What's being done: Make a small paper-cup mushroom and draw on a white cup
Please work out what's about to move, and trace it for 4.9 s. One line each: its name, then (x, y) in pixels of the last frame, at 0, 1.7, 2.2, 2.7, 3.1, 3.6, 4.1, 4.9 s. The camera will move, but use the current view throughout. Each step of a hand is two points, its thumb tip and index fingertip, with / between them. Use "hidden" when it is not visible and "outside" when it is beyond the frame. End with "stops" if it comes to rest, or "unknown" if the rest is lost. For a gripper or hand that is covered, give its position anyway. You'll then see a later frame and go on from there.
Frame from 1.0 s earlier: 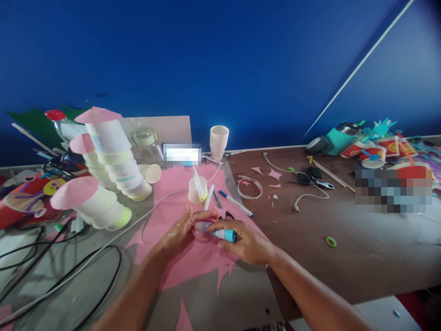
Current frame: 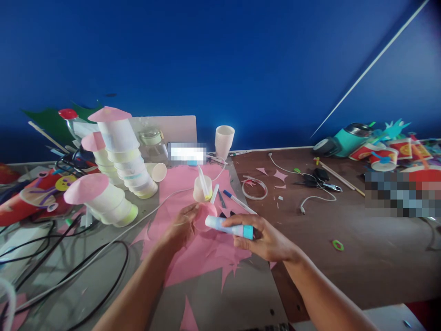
glue stick with teal base: (229, 226) (221, 220) (223, 219) (225, 214) (228, 213) (225, 218) (227, 214) (221, 222)
small pink paper mushroom cap: (205, 217) (207, 217) (210, 215) (212, 213) (215, 215) (214, 214) (213, 211) (209, 207)
left hand: (205, 205)/(211, 207) (192, 195)/(215, 198) unknown
right hand: (230, 241)/(219, 228) (223, 228)/(209, 220) (221, 228)/(213, 216) (221, 222)/(215, 209) (221, 222)/(220, 208) (225, 226)/(213, 215) (222, 221)/(216, 207) (228, 230)/(208, 219)

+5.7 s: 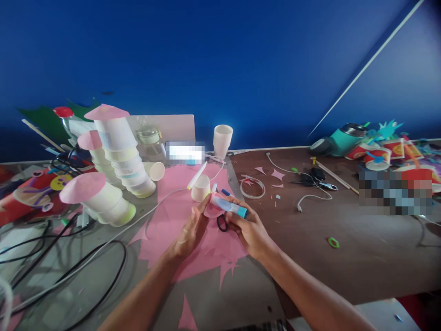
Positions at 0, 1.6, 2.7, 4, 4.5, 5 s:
glue stick with teal base: (229, 206) (230, 208) (219, 227) (220, 223) (221, 218) (225, 210)
small pink paper mushroom cap: (214, 207) (216, 206) (210, 216) (207, 220) (210, 216) (213, 212)
right hand: (225, 211)/(224, 199) (224, 212)/(225, 201) (216, 234)/(205, 224) (218, 233)/(210, 222) (218, 227)/(213, 214) (222, 214)/(221, 205)

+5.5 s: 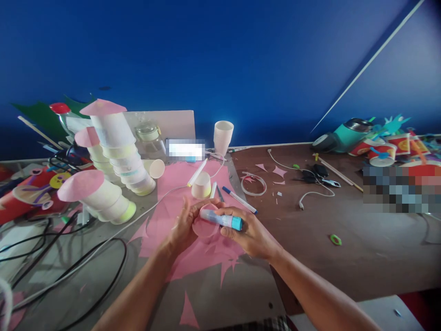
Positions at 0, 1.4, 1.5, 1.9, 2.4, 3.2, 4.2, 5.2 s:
glue stick with teal base: (222, 219) (226, 210) (224, 211) (228, 207) (244, 187) stops
small pink paper mushroom cap: (205, 222) (210, 206) (210, 208) (203, 212) (199, 205) (199, 204) (199, 207) (203, 213)
left hand: (190, 191)/(218, 201) (198, 202)/(210, 190) (204, 207)/(211, 191) (200, 200)/(209, 200) (191, 194)/(206, 195) (207, 208)/(206, 198) (208, 206)/(205, 197) (205, 209)/(216, 205)
right hand: (219, 230)/(213, 216) (219, 219)/(219, 204) (217, 222)/(216, 205) (236, 209)/(226, 201) (246, 197)/(241, 186) (243, 193)/(245, 183) (243, 191)/(244, 183) (233, 200)/(222, 203)

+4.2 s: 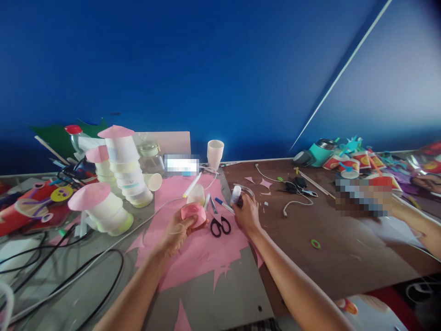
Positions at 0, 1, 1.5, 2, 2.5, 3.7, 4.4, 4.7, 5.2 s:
small pink paper mushroom cap: (194, 215) (197, 221) (195, 218) (214, 195) (205, 181) (198, 180) (189, 193) stops
short cut paper cup with yellow edge: (196, 195) (196, 195) (196, 195) (196, 195) (196, 195) (196, 195) (194, 203) stops
left hand: (202, 214)/(200, 207) (199, 215)/(209, 213) (188, 209)/(206, 205) (195, 208)/(197, 207) (194, 208)/(195, 200) (185, 212)/(187, 210) (200, 216)/(202, 205) stops
right hand: (234, 202)/(235, 195) (222, 207)/(214, 211) (203, 220)/(193, 205) (224, 187)/(211, 186) (205, 177)/(209, 170) (193, 182)/(192, 171) (187, 202)/(184, 188) (191, 197)/(190, 178) (188, 189)/(184, 187)

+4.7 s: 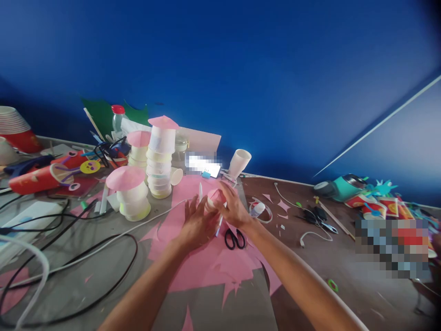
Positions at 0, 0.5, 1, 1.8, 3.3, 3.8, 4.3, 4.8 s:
small pink paper mushroom cap: (216, 198) (215, 198) (216, 198) (215, 194) (188, 179) stops
short cut paper cup with yellow edge: (212, 207) (213, 208) (212, 208) (212, 206) (184, 189) stops
left hand: (214, 222)/(219, 210) (214, 224)/(220, 211) (213, 224)/(220, 210) (213, 224)/(219, 210) (210, 224)/(217, 213) (209, 222)/(214, 215) (206, 220)/(211, 216) (206, 217)/(214, 215)
right hand: (213, 200)/(215, 181) (210, 191)/(205, 188) (212, 191)/(211, 180) (207, 193)/(210, 182) (187, 188)/(196, 168) (210, 194)/(214, 180) (220, 212)/(214, 205) (246, 159)/(238, 160)

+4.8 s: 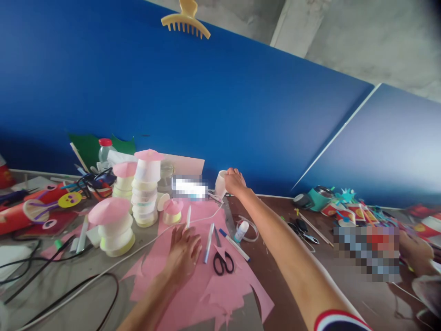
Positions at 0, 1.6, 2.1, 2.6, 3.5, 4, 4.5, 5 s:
white marker with yellow end: (189, 216) hidden (239, 209) (234, 222) (225, 248) (224, 247) (224, 248) (228, 248)
white paper cup: (223, 183) (180, 226) (196, 235) (201, 238) stops
left hand: (195, 243)/(202, 240) (178, 224)/(179, 215) (196, 231)/(196, 225) (200, 237)/(204, 227) (203, 240)/(206, 230) stops
right hand: (229, 180)/(223, 181) (187, 223)/(184, 225) (240, 212)/(236, 209) unknown

